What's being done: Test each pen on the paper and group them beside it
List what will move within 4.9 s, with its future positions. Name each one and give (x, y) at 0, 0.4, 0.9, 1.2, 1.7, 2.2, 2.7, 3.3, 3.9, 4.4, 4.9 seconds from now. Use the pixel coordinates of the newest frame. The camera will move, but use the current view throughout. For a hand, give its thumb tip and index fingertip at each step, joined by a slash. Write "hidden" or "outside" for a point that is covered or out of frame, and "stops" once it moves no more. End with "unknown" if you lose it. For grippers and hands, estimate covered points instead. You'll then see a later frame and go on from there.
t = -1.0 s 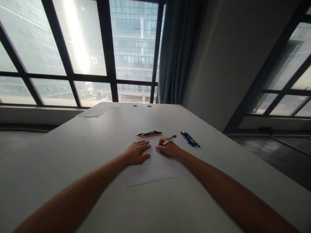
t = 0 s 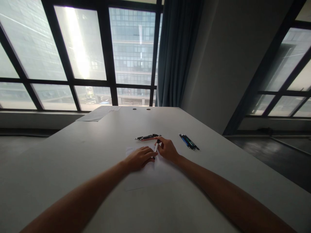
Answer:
white pen with black grip: (156, 148) (183, 129) (195, 140) (194, 141) stops
black click pen: (148, 137) (148, 137) (148, 137) (148, 137) (148, 137) (149, 136) (147, 142) (147, 145) (150, 144) (151, 141) (150, 141)
left hand: (154, 159)/(159, 156) (148, 151)/(151, 151) (147, 152)/(149, 154) (147, 152)/(149, 154) (147, 153)/(149, 154) (146, 153)/(148, 154) (147, 144)/(149, 141) (145, 146)/(150, 140) (146, 146)/(149, 142) (145, 143)/(145, 141) (143, 141)/(142, 142)
right hand: (158, 145)/(154, 139) (179, 126)/(177, 121) (192, 139)/(190, 136) (185, 135)/(185, 133) (158, 137)/(155, 135) (160, 136)/(158, 136) (151, 150)/(151, 148) (159, 141)/(157, 143) (158, 141)/(158, 148) (162, 138)/(160, 144) (163, 137)/(163, 145)

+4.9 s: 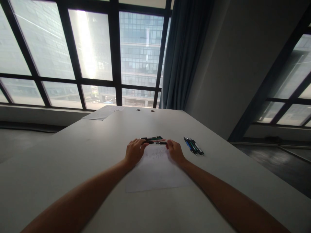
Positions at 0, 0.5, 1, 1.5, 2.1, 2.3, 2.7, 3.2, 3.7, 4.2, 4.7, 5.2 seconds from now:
black click pen: (155, 143) (156, 144) (156, 143) (155, 147) (155, 148) (154, 149) (154, 150) (153, 150) (152, 149) (151, 149) (150, 148) (148, 148)
left hand: (147, 142)/(146, 143) (148, 143)/(145, 146) (149, 144)/(147, 142) (153, 150)/(154, 142) (153, 150)/(153, 148) (153, 151)/(151, 149) (152, 152)/(151, 150) (151, 152)/(149, 151) (151, 150)/(149, 150) (150, 150)/(149, 150) (150, 149)/(149, 149) (152, 152)/(149, 148)
right hand: (168, 139)/(167, 148) (168, 139)/(167, 148) (170, 138)/(168, 146) (162, 142)/(160, 150) (159, 145)/(158, 154) (159, 146)/(158, 155) (158, 147)/(158, 156) (155, 152)/(155, 150) (157, 149)/(157, 150) (156, 149)/(156, 148) (161, 149)/(161, 147) (159, 149)/(159, 148)

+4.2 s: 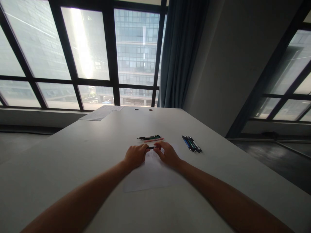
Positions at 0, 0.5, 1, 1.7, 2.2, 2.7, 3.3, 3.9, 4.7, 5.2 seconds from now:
black click pen: (148, 148) (147, 148) (146, 148) (147, 152) (147, 153) (147, 155) (147, 153) (146, 150) (145, 150) (133, 148)
small metal pen tip: (155, 147) (159, 146) (157, 146) (155, 146) (160, 142) (164, 143) hidden hidden hidden hidden
left hand: (148, 150)/(147, 150) (148, 148)/(147, 148) (150, 151)/(147, 147) (149, 152)/(150, 151) (148, 154)/(149, 153) (148, 157)/(148, 156) (146, 154)/(149, 152) (153, 155)/(150, 149) (151, 150)/(148, 151) (146, 147)/(150, 143)
right hand: (154, 148)/(154, 147) (159, 147)/(159, 146) (157, 148)/(157, 147) (156, 149)/(153, 147) (162, 142)/(160, 141) (169, 144)/(163, 143) (164, 143)/(158, 142) (163, 145)/(162, 145) (153, 151)/(153, 151) (165, 141)/(165, 142)

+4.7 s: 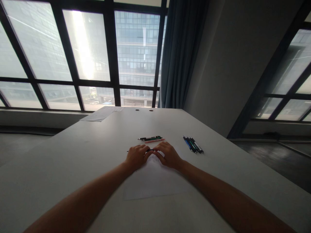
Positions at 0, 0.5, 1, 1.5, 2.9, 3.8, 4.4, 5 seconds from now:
black click pen: (146, 151) (133, 149) (132, 149) (137, 146) (143, 146) (147, 146) (149, 148) (149, 148)
thin ink refill: hidden (161, 143) (167, 138) (164, 149) (160, 144) hidden hidden hidden
left hand: (152, 151)/(149, 152) (147, 148)/(151, 144) (144, 146)/(147, 143) (146, 150)/(152, 148) (146, 146)/(148, 146) (147, 147)/(153, 142) (148, 150)/(153, 145) (148, 150)/(154, 146)
right hand: (154, 152)/(154, 152) (166, 142)/(166, 143) (172, 139)/(172, 140) (169, 147)/(168, 149) (164, 144)/(161, 146) (166, 146)/(164, 147) (160, 144)/(159, 147) (160, 145)/(158, 147)

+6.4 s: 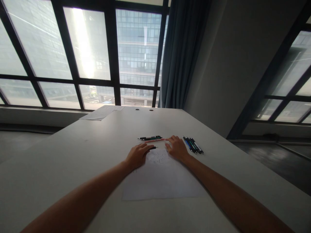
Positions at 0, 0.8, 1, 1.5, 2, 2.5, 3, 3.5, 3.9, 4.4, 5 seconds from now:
black click pen: (150, 148) (151, 148) (151, 148) (152, 149) (153, 149) (154, 149) (150, 150) (158, 154) (158, 155) (159, 154) (170, 143)
small metal pen tip: (166, 144) (157, 147) (157, 148) hidden hidden hidden hidden hidden hidden hidden hidden
left hand: (148, 150)/(154, 146) (148, 150)/(154, 146) (148, 151)/(154, 147) (149, 151)/(155, 148) (149, 152)/(155, 148) (149, 152)/(156, 148) (151, 150)/(151, 147) (146, 150)/(148, 149) (146, 150)/(147, 151) stops
right hand: (167, 143)/(166, 142) (157, 148)/(156, 147) (157, 146)/(156, 150) (157, 148)/(158, 150) (157, 149)/(156, 149) (157, 148)/(158, 153) (157, 148)/(151, 144) (151, 162)/(160, 154) (149, 165)/(158, 156) (150, 165)/(159, 156) (165, 137)/(163, 143)

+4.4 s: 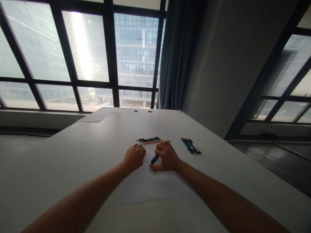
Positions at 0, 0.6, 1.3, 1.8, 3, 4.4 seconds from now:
black click pen: (157, 156) (167, 145) (166, 148) (166, 148) (163, 146) (186, 138)
white scribbled paper sheet: (156, 176) (156, 176) (156, 173) (154, 168) stops
left hand: (144, 152)/(146, 154) (144, 152)/(145, 155) (147, 154)/(147, 155) (149, 158)/(147, 150) stops
right hand: (148, 167)/(157, 157) (162, 138)/(160, 145) (152, 156)/(156, 155) (156, 158)/(159, 158) (167, 147)/(161, 140) (180, 138)/(182, 135)

